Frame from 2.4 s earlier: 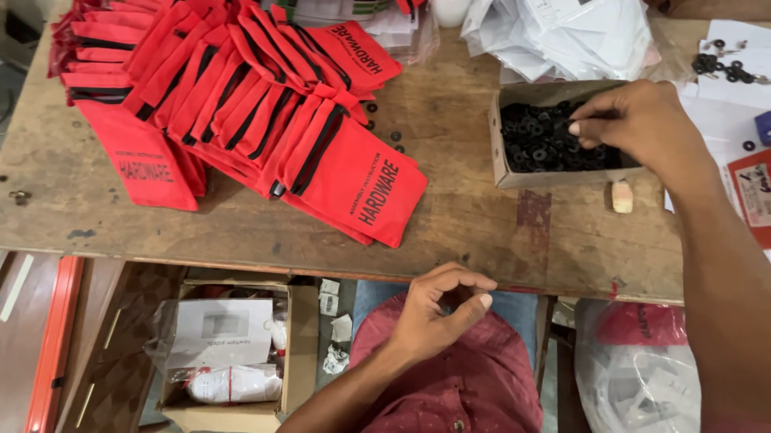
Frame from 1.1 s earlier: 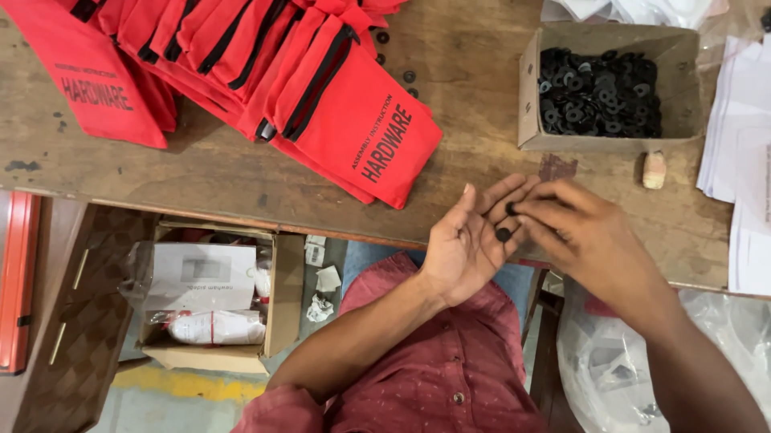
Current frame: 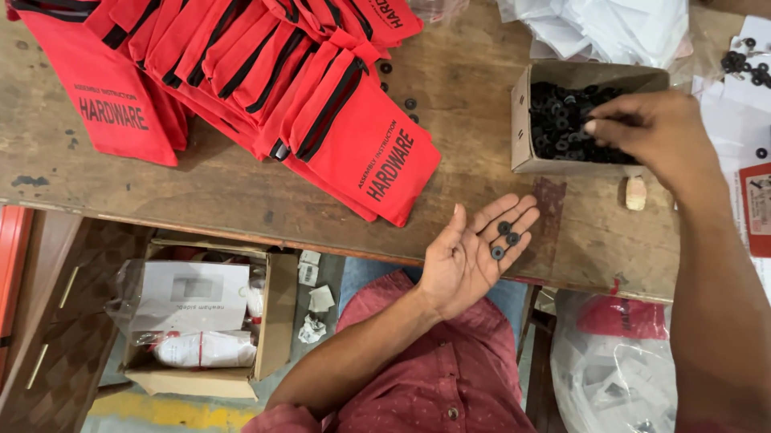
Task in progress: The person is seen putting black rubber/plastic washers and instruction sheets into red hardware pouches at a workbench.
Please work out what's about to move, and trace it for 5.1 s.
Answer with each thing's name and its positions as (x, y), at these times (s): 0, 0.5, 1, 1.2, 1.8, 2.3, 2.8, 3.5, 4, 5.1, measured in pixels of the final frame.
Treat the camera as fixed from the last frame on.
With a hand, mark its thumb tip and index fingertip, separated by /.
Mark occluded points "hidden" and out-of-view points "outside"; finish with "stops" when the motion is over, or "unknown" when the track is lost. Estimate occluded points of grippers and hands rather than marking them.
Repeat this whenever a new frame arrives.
handful of black washers: (505, 239) (504, 238) (511, 236) (515, 237) (515, 231) (513, 227) (517, 227) (510, 227) (514, 225) (522, 222)
left hand: (456, 202)/(517, 196) (455, 200)/(515, 194) (461, 198)/(524, 193) (463, 197)/(527, 192) (461, 198)/(526, 195) (460, 198)/(522, 191) (461, 199)/(522, 194) (455, 199)/(516, 193) (499, 193)/(520, 211) unknown
right hand: (594, 130)/(594, 116) (608, 129)/(610, 123) (615, 140)/(617, 119) (539, 202)/(530, 181) (552, 207)/(554, 189) (540, 216)/(542, 200) (538, 209)/(534, 189) (583, 207)/(584, 190) (556, 214)/(529, 200) (555, 202)/(527, 197)

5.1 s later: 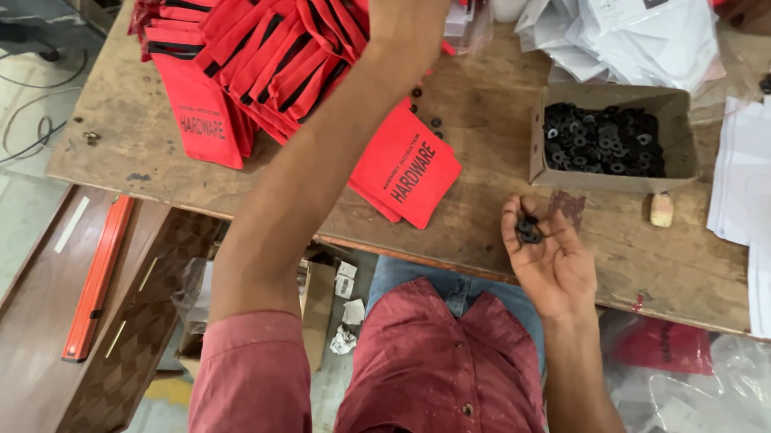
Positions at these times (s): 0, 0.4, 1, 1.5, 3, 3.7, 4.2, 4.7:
handful of black washers: (528, 230) (542, 233) (608, 238) (582, 228) hidden hidden hidden hidden
red zippered hardware pouch: hidden hidden (482, 191) (492, 193) (498, 197) (547, 192) (560, 193) (515, 180)
right hand: (559, 212)/(531, 206) (574, 216)/(547, 209) (653, 226)/(614, 212) (623, 198)/(577, 201) (596, 207)/(554, 204) (700, 291)/(701, 271) outside (614, 0)/outside

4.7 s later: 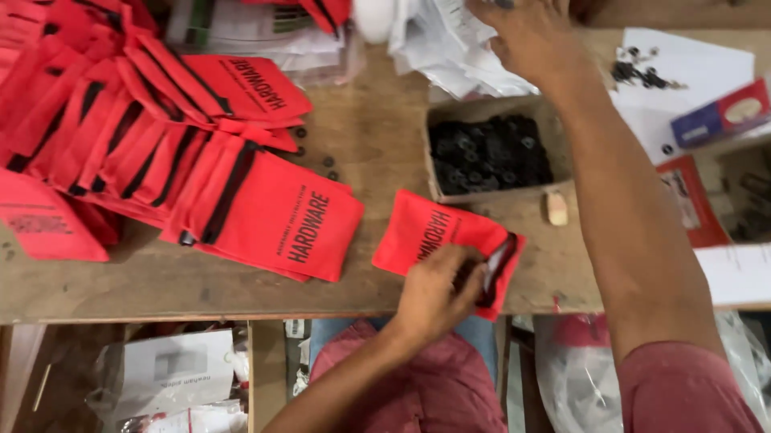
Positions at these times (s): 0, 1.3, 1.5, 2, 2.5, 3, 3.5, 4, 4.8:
instruction sheets in clear plastic sleeves: hidden (509, 19) outside (592, 65) (587, 121) (518, 201) (475, 215) (507, 277) (484, 247)
left hand: (481, 267)/(475, 258) (482, 265)/(479, 259) (477, 264)/(476, 256) (480, 211)/(436, 165) (406, 182)/(398, 165) (410, 219)/(420, 206) (415, 211)/(427, 219) (454, 279)/(462, 272) (441, 259)/(416, 223)
right hand: (497, 47)/(481, 5) (513, 20)/(511, 21) outside (662, 37)/(662, 36) (618, 122)/(638, 116) (534, 204)/(552, 184) (509, 214)/(516, 186) (498, 255)/(489, 155) (505, 257)/(513, 226)

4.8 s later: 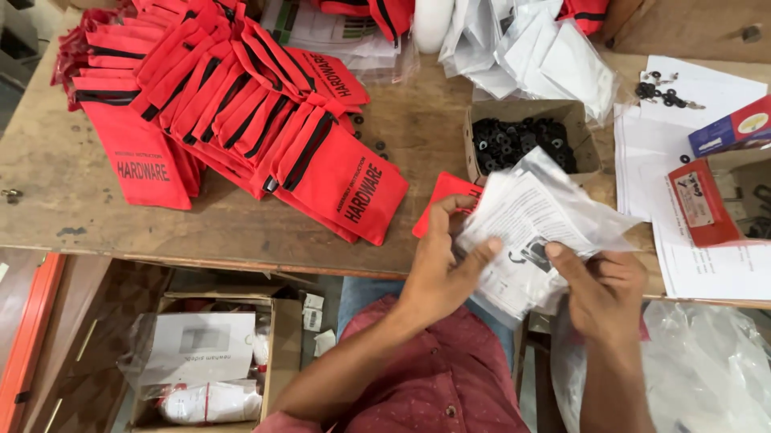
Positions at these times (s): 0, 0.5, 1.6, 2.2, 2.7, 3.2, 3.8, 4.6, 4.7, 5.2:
red zippered hardware pouch: (448, 202) (448, 202) (448, 202) (448, 202) (477, 212) (476, 212) (483, 212) (466, 215) (463, 214) (454, 218)
instruction sheets in clear plastic sleeves: (536, 235) (528, 234) (540, 310) (532, 319) (574, 254) (528, 257) (541, 246) (534, 231) (532, 234) hidden
left hand: (495, 236)/(474, 201) (487, 232)/(478, 201) (464, 300)/(503, 297) (488, 305)/(486, 302) (511, 233)/(502, 227) (502, 230)/(495, 230) (519, 245)/(512, 239) (522, 242)/(517, 220) (515, 241)/(515, 226) (501, 276)/(500, 245)
right hand: (555, 251)/(565, 223) (554, 261)/(542, 236) (592, 299)/(570, 287) (544, 345)/(546, 303) (584, 265)/(596, 239) (543, 271)/(534, 241) (528, 255)/(563, 215) (526, 258)/(529, 239) (534, 258)/(546, 231) (509, 259)/(503, 246)

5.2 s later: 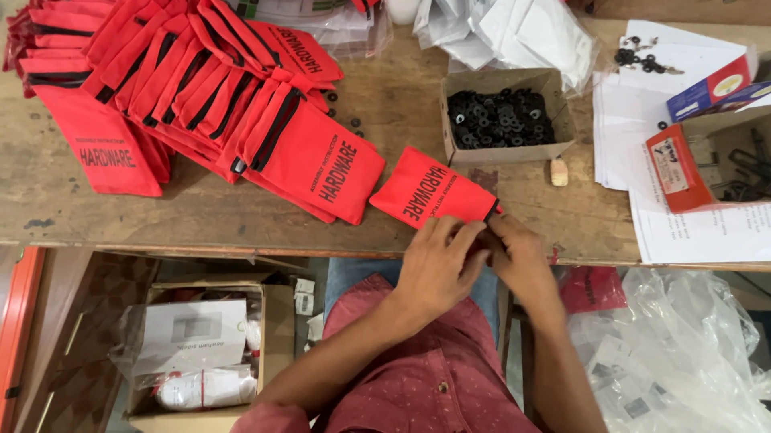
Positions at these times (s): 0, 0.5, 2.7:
red zippered hardware pouch: (434, 198) (431, 196) (463, 228)
left hand: (483, 255)/(481, 224) (450, 267)/(465, 231) (489, 290)/(479, 245)
right hand: (492, 238)/(485, 225) (481, 237)/(481, 227) (521, 278)/(498, 222)

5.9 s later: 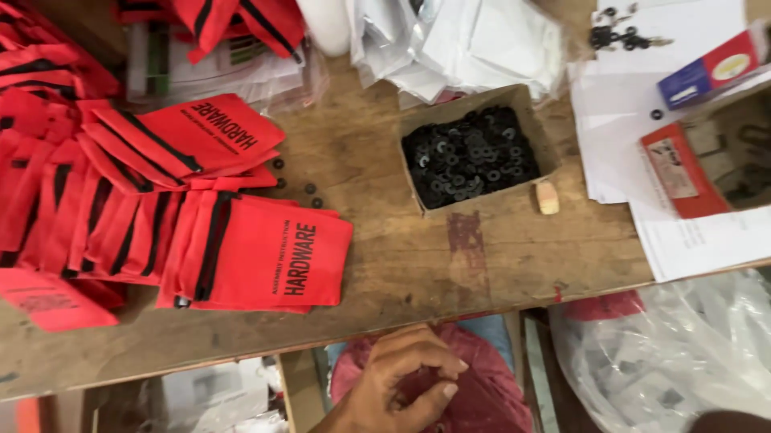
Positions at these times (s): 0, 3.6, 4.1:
crumpled white paper: hidden (342, 348) (336, 403)
left hand: (453, 389)/(456, 370) (325, 378)/(327, 377) (298, 422)/(295, 409)

